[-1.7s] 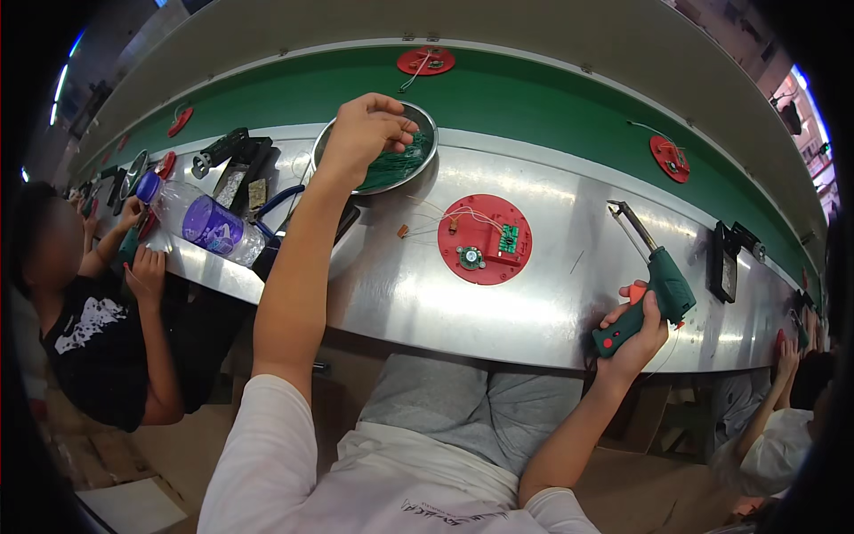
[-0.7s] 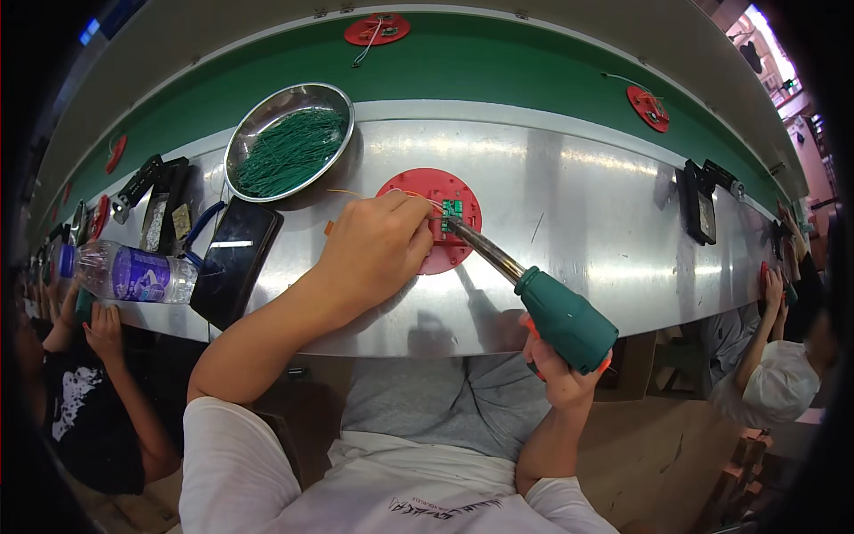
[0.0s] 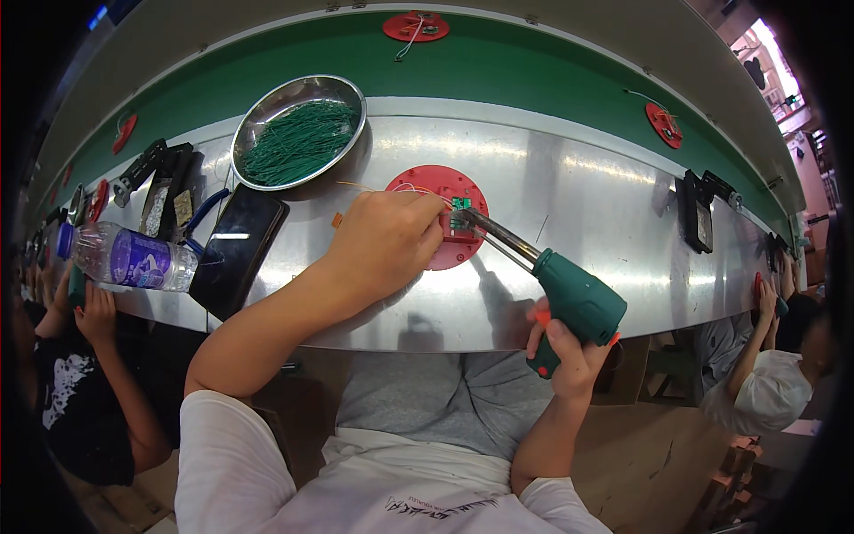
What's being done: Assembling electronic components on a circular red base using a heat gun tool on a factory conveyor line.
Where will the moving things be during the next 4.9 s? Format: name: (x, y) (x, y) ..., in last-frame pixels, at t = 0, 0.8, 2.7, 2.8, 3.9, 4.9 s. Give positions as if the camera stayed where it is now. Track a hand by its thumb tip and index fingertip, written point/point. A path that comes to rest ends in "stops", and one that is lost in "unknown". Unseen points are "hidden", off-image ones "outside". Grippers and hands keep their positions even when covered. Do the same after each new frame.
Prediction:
green soldering gun: (574, 294) (584, 312) (628, 283) (630, 283) (671, 303) (675, 285)
red circular base with circuit board: (440, 216) (440, 216) (440, 216) (440, 216) (427, 43) (550, 63)
red circular base with circuit board: (416, 25) (416, 25) (416, 25) (416, 25) (416, 25) (561, 109)
left hand: (432, 221)/(438, 212) (433, 225)/(439, 215) (437, 222)/(440, 216) (437, 222)/(440, 214) (496, 52)/(489, 33) (531, 63)/(525, 71)
right hand: (546, 325)/(545, 298) (553, 336)/(561, 301) (612, 298)/(596, 279) (614, 300)/(599, 280) (659, 306)/(651, 289) (659, 281)/(648, 272)

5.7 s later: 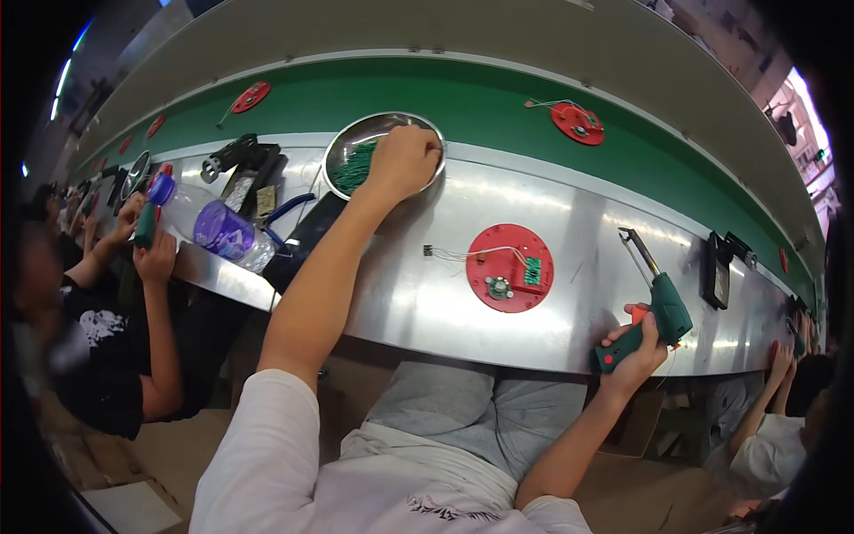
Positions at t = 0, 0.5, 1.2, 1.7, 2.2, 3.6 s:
green soldering gun: (666, 307) (666, 309) (668, 313) (669, 321) (610, 358) (628, 357)
thin green wire: hidden (383, 134) (400, 126) (414, 120) (519, 267) (516, 269)
left hand: (433, 152)/(429, 147) (367, 136)/(372, 131) (380, 167)/(379, 167) (414, 127)/(413, 126) (506, 267)/(509, 261) (502, 274)/(507, 267)
right hand: (652, 313)/(640, 304) (655, 318)/(642, 309) (653, 322)/(642, 310) (652, 332)/(640, 318) (583, 376)/(589, 349) (613, 379)/(606, 343)

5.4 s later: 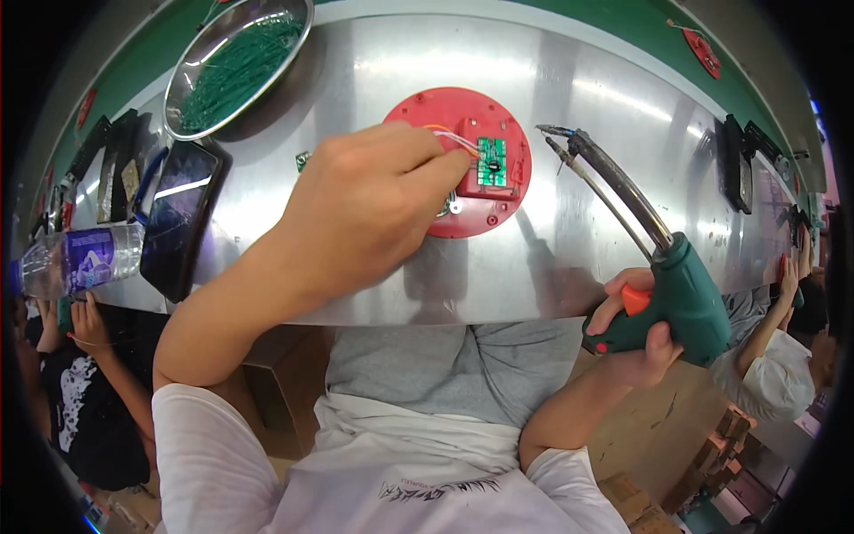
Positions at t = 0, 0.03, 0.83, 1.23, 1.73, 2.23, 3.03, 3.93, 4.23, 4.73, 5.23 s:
green soldering gun: (686, 296) (686, 290) (707, 239) (700, 238) (722, 252) (696, 237) (686, 226) (707, 236) (709, 237) (707, 234) (700, 225)
red circular base with circuit board: (458, 162) (458, 162) (458, 162) (482, 172) outside hidden hidden hidden hidden hidden hidden
red circular base with circuit board: (137, 26) (137, 26) (137, 26) (137, 26) (137, 26) (137, 26) outside (459, 119) (426, 133) (324, 105) (352, 105)
thin green wire: (472, 164) (471, 160) (452, 147) hidden hidden hidden hidden hidden hidden hidden hidden
left hand: (433, 180)/(463, 157) (433, 177)/(462, 154) (429, 126)/(455, 55) (496, 230)/(529, 102) (452, 104)/outside (430, 151)/(440, 86) outside (441, 85)/(443, 45) (319, 41)/(340, 9) (272, 82)/(282, 91) (336, 111)/(318, 84)
right hand: (666, 333)/(649, 257) (670, 326)/(650, 254) (700, 263)/(660, 227) (695, 254)/(664, 229) (676, 226)/(639, 216) (677, 245)/(662, 222) (668, 231)/(651, 221) (689, 246)/(666, 224) (694, 247)/(668, 227) (691, 245)/(668, 225) (688, 235)/(658, 215)

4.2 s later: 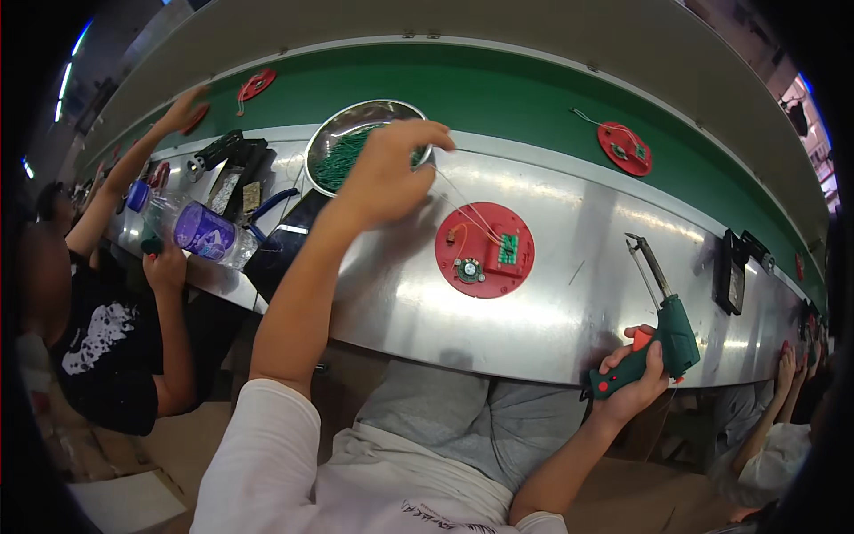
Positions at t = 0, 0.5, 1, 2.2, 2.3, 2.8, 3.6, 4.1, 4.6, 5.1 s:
green soldering gun: (674, 334) (673, 332) (671, 328) (661, 314) (664, 322) (663, 328) (672, 327) stops
red circular base with circuit board: (484, 250) (429, 217) (437, 218) (464, 231) stops
left hand: (433, 172)/(449, 153) (407, 194)/(407, 199) (432, 221)/(423, 197) (405, 161)/(403, 151) (406, 156)/(406, 152) (393, 134)/(397, 126) (361, 96)/(370, 92) (355, 97)/(364, 95) (355, 92)/(364, 89) (362, 93)/(371, 90)
right hand: (660, 342)/(643, 329) (658, 341)/(643, 328) (661, 336)/(639, 322) (650, 322)/(623, 315) (655, 325)/(625, 316) (653, 333)/(624, 327) (659, 334)/(642, 319) stops

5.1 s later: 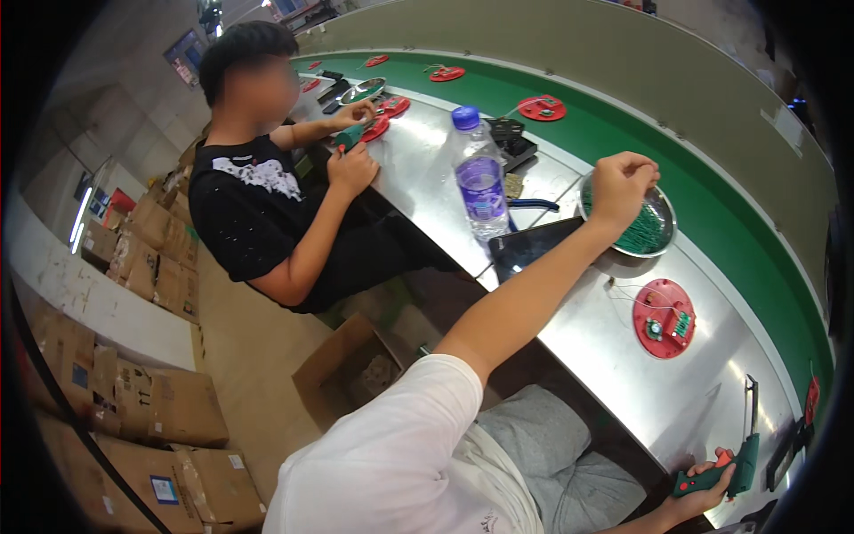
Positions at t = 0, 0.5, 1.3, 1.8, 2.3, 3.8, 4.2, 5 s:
green soldering gun: (745, 462) (750, 464) (750, 462) (749, 460) hidden (712, 417) stops
thin green wire: (654, 176) (657, 169) (654, 177) (660, 195) (653, 196) (676, 312) stops
left hand: (649, 166)/(654, 167) (655, 175)/(658, 174) (653, 184)/(658, 185) (660, 200)/(660, 192) (644, 203)/(651, 191) (670, 310)/(675, 305) stops

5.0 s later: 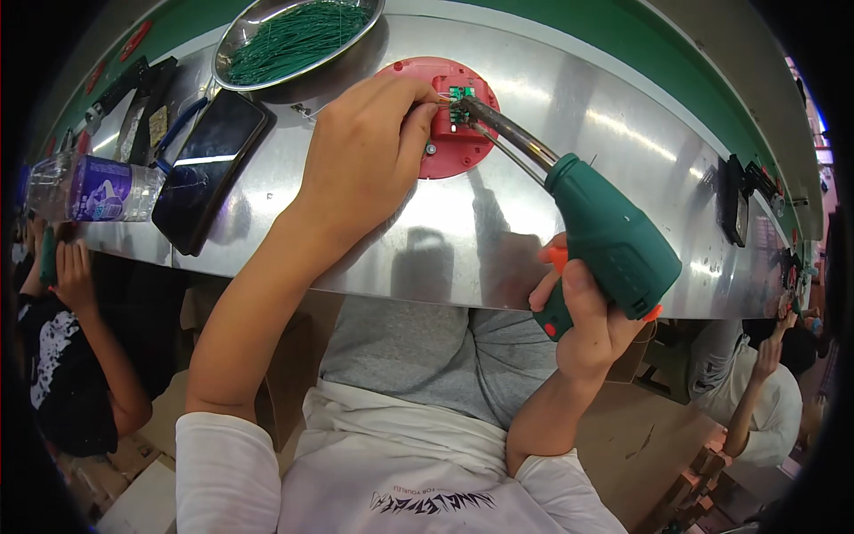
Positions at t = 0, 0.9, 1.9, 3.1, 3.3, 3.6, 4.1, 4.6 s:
green soldering gun: (608, 230) (622, 240) (637, 246) (712, 268) (696, 252) (700, 272) (701, 269) (704, 264)
red circular base with circuit board: (443, 117) (443, 117) (443, 117) (442, 120) (452, 119) outside outside outside
left hand: (431, 108)/(427, 98) (430, 109)/(433, 99) (430, 118)/(439, 101) (462, 120)/(452, 86) (466, 135)/(475, 57) outside outside (596, 11)/(581, 3)
right hand: (565, 266)/(565, 244) (582, 271)/(591, 224) (600, 272)/(609, 220) (684, 259)/(678, 235) (674, 254)/(664, 236) (678, 266)/(672, 250) stops

